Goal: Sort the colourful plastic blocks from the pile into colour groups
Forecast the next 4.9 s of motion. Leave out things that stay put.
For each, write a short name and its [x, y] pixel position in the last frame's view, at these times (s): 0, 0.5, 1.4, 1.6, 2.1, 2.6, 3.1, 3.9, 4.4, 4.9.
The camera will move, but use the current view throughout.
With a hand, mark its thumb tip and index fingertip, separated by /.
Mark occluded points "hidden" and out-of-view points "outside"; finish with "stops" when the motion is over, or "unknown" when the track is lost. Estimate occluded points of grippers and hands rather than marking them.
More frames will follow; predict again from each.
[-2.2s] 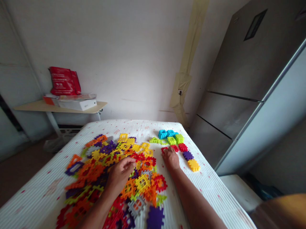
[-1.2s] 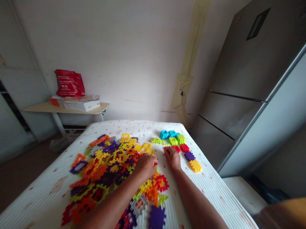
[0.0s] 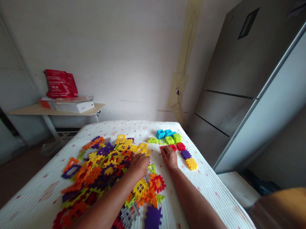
red window-grid block: hidden hidden [137, 153] [137, 158] [141, 155] [174, 146] [181, 146] stops
red square frame block: [158, 183] [158, 183] [158, 183] [158, 183] [158, 183] [158, 183] [158, 183] [162, 185] [147, 169] [137, 160]
left hand: [150, 165]/[147, 164] [144, 158]/[150, 157] [137, 153]/[135, 150] [136, 152]/[133, 154] [140, 150]/[135, 154] [127, 165]/[126, 161] [141, 184]/[146, 185] [157, 189]/[166, 189] [146, 176]/[151, 164] [134, 166]/[132, 170]
right hand: [163, 150]/[161, 152] [163, 150]/[161, 152] [141, 162]/[140, 154] [137, 166]/[140, 153] [140, 163]/[142, 150] [173, 148]/[174, 147] [172, 150]/[174, 151] [166, 148]/[166, 152] [167, 148]/[166, 151] [157, 153]/[156, 155]

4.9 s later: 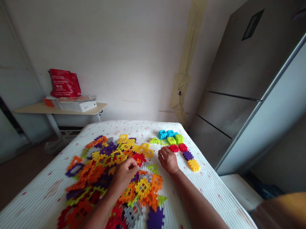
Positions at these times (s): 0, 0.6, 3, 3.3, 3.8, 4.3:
red square frame block: [139, 160] hidden [165, 149] stops
right hand: [160, 153]/[158, 156] [162, 153]/[160, 155] [164, 152]/[166, 152] [157, 156]/[158, 160] stops

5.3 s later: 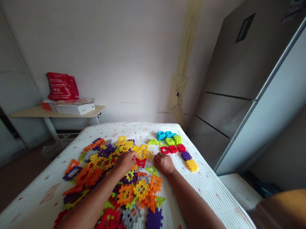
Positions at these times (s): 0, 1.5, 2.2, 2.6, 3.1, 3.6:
red triangle block: [141, 163] [131, 147] [155, 152] stops
left hand: [138, 159]/[135, 157] [129, 152]/[126, 158] [154, 154]/[151, 150] [154, 155]/[151, 151] unknown
right hand: [155, 159]/[156, 162] [142, 157]/[137, 148] [169, 158]/[163, 157] stops

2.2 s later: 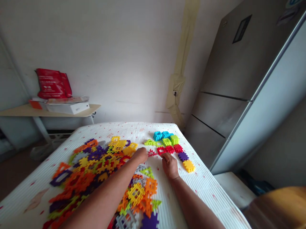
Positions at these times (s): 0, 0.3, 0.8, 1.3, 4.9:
right hand: [165, 159]/[160, 159] [165, 159]/[160, 159] [165, 158]/[160, 158] [164, 158]/[160, 159] [153, 158]/[153, 161]

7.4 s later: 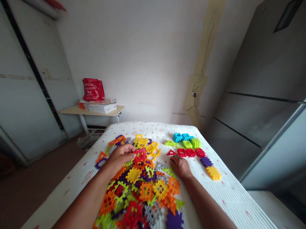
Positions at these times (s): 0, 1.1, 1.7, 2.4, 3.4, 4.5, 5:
red window-grid block: [141, 155] [148, 172] [147, 171] [194, 151] stops
left hand: [136, 154]/[135, 153] [145, 170]/[141, 168] [144, 171]/[140, 168] [143, 170]/[141, 166] [143, 174]/[143, 172] [141, 173]/[141, 171] [141, 173]/[141, 172]
right hand: [173, 161]/[171, 164] [152, 179]/[148, 166] [147, 182]/[148, 164] [192, 154]/[193, 154] [174, 166]/[173, 164] [174, 145]/[172, 140] [172, 144]/[169, 140]

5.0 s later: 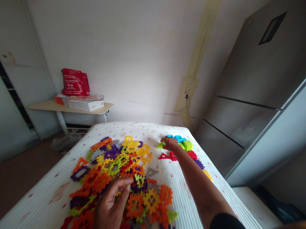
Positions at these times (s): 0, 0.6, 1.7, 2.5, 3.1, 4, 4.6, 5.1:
lime green square block: [115, 168] [115, 168] [115, 168] [123, 161] [140, 153] [140, 161] [177, 146] [178, 145]
left hand: [129, 186]/[129, 182] [128, 186]/[129, 183] [120, 181]/[122, 177] [115, 169]/[121, 161] [135, 150]/[137, 151] [140, 159]/[139, 161] [109, 178]/[109, 180] [108, 180]/[107, 180]
right hand: [164, 147]/[162, 142] [163, 149]/[158, 140] [161, 146]/[158, 139] [150, 179]/[147, 168] [150, 161]/[148, 156] [142, 172]/[139, 157] [177, 149]/[173, 142] [178, 146]/[174, 144]

